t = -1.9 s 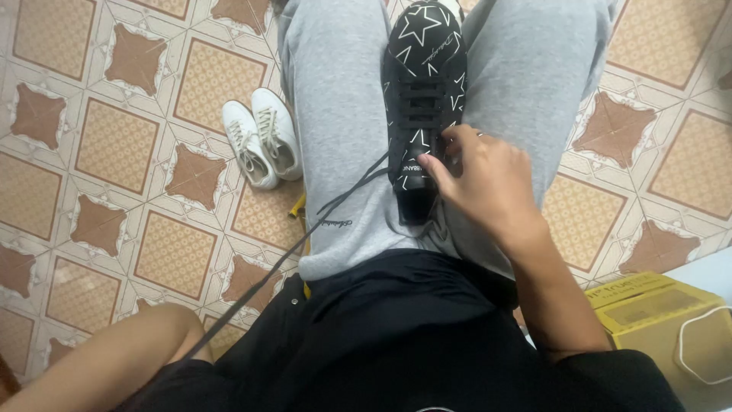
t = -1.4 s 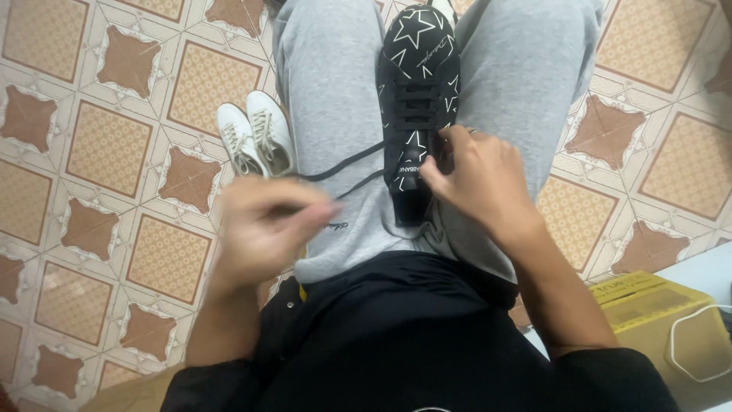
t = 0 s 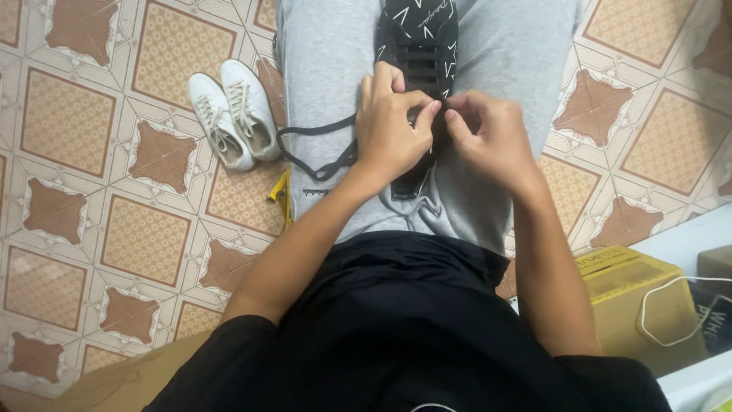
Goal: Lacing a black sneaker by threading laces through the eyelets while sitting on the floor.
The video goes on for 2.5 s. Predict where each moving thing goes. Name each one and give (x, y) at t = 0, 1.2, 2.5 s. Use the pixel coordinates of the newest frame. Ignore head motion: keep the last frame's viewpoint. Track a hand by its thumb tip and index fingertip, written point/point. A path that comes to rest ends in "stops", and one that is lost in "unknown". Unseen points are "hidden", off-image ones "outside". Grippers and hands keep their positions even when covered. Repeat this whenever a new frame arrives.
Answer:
black shoelace: (309, 132) (406, 108) (408, 104)
black star-patterned sneaker: (416, 74) (426, 81) (434, 85)
left hand: (436, 103)/(432, 111) (401, 124)/(397, 135) (322, 119)/(323, 148)
right hand: (450, 113)/(444, 105) (445, 112)/(446, 101) (581, 97)/(570, 100)

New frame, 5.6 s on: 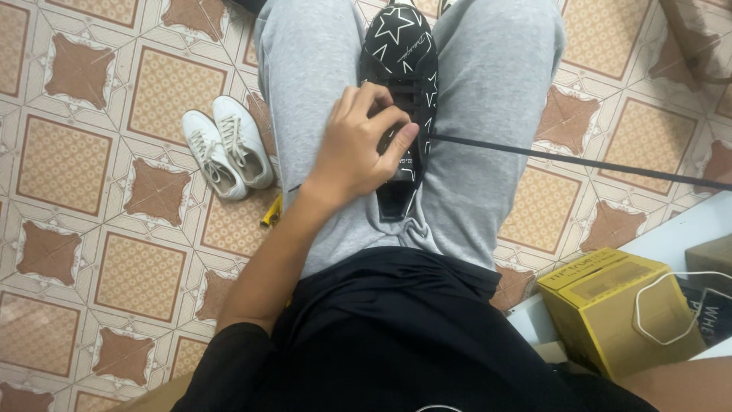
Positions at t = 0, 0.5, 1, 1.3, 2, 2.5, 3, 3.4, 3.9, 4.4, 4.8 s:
black shoelace: hidden hidden (536, 148) (453, 134) (506, 142) (445, 211) (457, 154) (452, 136) (470, 117) (475, 121) (492, 133)
left hand: (415, 126)/(402, 130) (392, 154)/(395, 131) (389, 156)/(385, 136) (394, 162)/(391, 149) (392, 187)/(391, 185) (330, 198)/(322, 197) (284, 144)/(280, 150) (254, 138)/(256, 145) (237, 167)/(231, 168) (300, 162)/(298, 162) (350, 166)/(348, 169)

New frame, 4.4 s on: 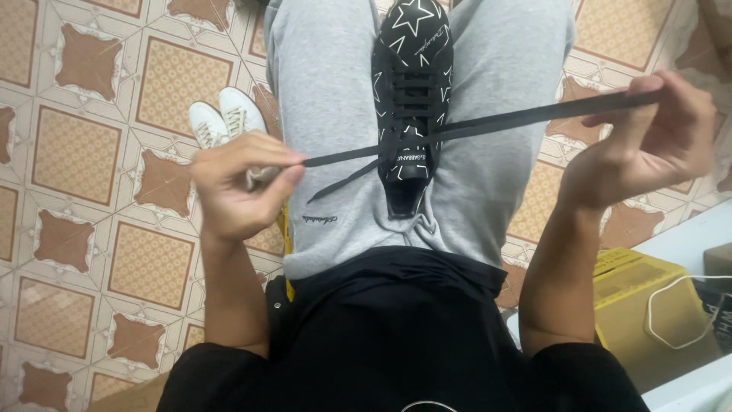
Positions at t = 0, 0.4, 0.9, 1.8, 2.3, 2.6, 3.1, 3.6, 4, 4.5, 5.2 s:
black shoelace: (486, 124) (504, 135) (516, 134) (571, 163) (559, 150) (538, 133) (530, 114) (526, 116) (524, 120) (511, 120) (487, 128)
left hand: (303, 162)/(301, 163) (355, 166)/(353, 169) (377, 163)/(387, 156) (535, 188)/(538, 166) (529, 159)/(542, 144) (489, 123)/(506, 118) (455, 100)/(460, 97) (405, 105)/(416, 95) (384, 120)/(387, 115) (389, 115)/(387, 108) (398, 115)/(398, 115)
right hand: (655, 84)/(645, 80) (667, 90)/(675, 91) (666, 93)/(685, 101) (650, 107)/(667, 137) (583, 110)/(574, 135) (577, 103)/(575, 141) (621, 99)/(617, 126) (639, 103)/(654, 132) (671, 105)/(653, 115) (613, 82)/(604, 94) (445, 152)/(451, 152)

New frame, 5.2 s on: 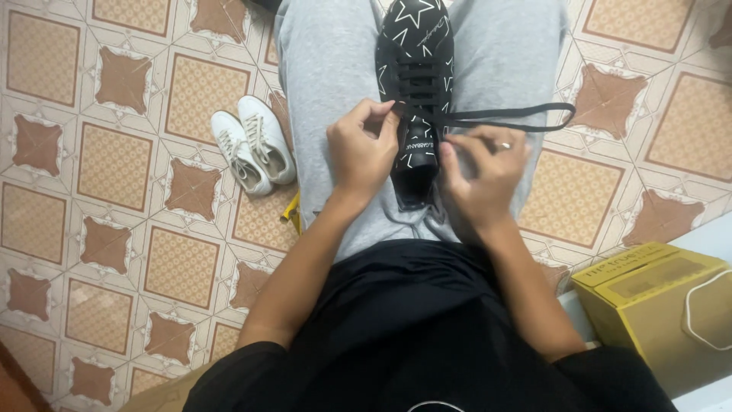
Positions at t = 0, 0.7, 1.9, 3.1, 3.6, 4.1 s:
black shoelace: (486, 116) (526, 113) (521, 114) (441, 118) (461, 127) (464, 133)
left hand: (396, 108)/(396, 108) (393, 114)/(396, 104) (389, 117)/(389, 114) (389, 106)/(391, 119) (386, 101)/(391, 113) (376, 97)/(383, 98)
right hand: (445, 143)/(452, 143) (404, 131)/(410, 120) (406, 128)/(411, 128) (433, 136)/(445, 136) (480, 150)/(496, 159) (561, 159)/(570, 170)

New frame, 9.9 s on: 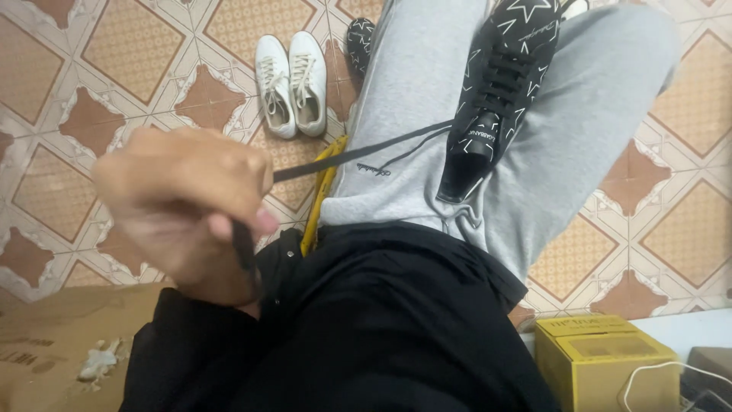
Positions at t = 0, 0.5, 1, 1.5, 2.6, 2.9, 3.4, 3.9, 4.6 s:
black shoelace: (337, 160) (432, 113) (388, 105) (388, 102) (398, 99) (401, 97) (406, 97) (525, 129) (464, 102)
black star-patterned sneaker: (499, 92) (521, 85) (526, 89) (516, 91) (507, 94) (506, 93) (503, 92) (506, 97) (506, 97)
left hand: (229, 219)/(262, 232) (472, 114)/(475, 115) (493, 125)/(491, 122) (491, 123)/(493, 121) (496, 125)/(494, 123) (499, 124)/(496, 122) (501, 124)/(498, 125) (498, 108)/(473, 130) (510, 93)/(480, 117)

